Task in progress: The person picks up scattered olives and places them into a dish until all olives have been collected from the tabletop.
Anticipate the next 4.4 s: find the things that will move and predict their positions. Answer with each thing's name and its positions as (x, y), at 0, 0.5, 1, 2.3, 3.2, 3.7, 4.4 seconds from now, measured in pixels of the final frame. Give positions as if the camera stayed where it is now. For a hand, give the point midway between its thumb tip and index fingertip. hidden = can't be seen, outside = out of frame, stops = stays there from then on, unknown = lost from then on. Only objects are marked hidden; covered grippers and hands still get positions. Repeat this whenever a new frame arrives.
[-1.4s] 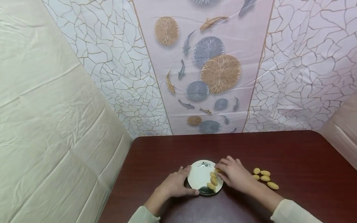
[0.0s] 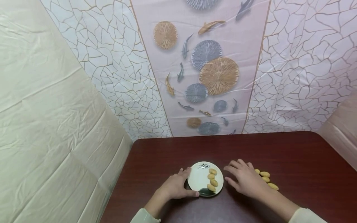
yellow-green olive: hidden hidden hidden (252, 178) (250, 177) (242, 176) (228, 179)
right hand: (227, 173) (235, 176) (242, 177) (253, 177) (251, 177) (244, 176) (227, 178)

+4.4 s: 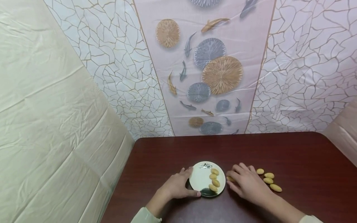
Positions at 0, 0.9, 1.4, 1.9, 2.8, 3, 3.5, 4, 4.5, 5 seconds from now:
yellow-green olive: (230, 179) (213, 187) (207, 189) stops
right hand: (229, 179) (212, 189) (208, 190) (208, 190) (218, 183) (221, 183) (231, 182) (239, 180) (247, 179) (255, 179)

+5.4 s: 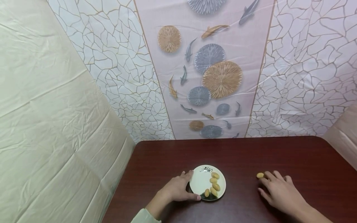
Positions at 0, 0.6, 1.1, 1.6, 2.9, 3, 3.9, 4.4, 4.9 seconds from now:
yellow-green olive: hidden hidden (267, 184) (265, 184) (247, 181) (246, 182) (230, 184) (221, 184) (209, 184)
right hand: (260, 186) (265, 185) (269, 184) (268, 185) (248, 182) (247, 182) (230, 185) (220, 185) (211, 185)

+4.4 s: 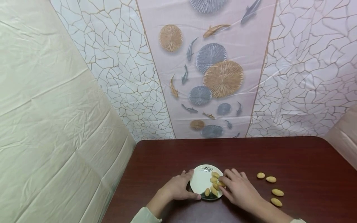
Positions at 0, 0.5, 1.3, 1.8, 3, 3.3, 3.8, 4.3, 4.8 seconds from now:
yellow-green olive: (221, 184) (210, 183) (196, 180) stops
right hand: (221, 185) (211, 184) (212, 186) (217, 184) (238, 182) (245, 181) (254, 180) (262, 179) (264, 178)

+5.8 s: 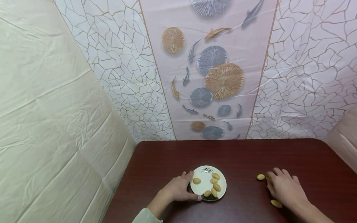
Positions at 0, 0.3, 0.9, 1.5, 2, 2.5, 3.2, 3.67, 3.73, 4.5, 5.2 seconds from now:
yellow-green olive: (269, 180) (267, 179) (255, 176) (243, 177) (234, 178) (227, 181) (214, 184) (207, 187) stops
right hand: (269, 179) (267, 178) (253, 177) (243, 177) (234, 179) (227, 181) (215, 184) (208, 187) (208, 187) (207, 186) (215, 184)

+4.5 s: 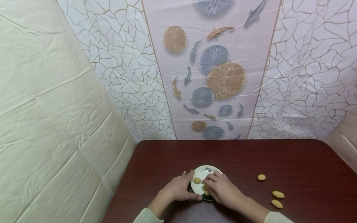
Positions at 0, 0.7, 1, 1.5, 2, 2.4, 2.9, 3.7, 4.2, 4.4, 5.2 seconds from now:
small yellow-green olive: (262, 177) (262, 177) (262, 177) (262, 177) hidden hidden hidden hidden (259, 177) (259, 177) (253, 176)
right hand: (207, 186) (215, 184) (221, 183) (232, 178) (240, 178) (244, 177) (248, 176) (257, 178) (261, 177) (261, 177) (254, 176)

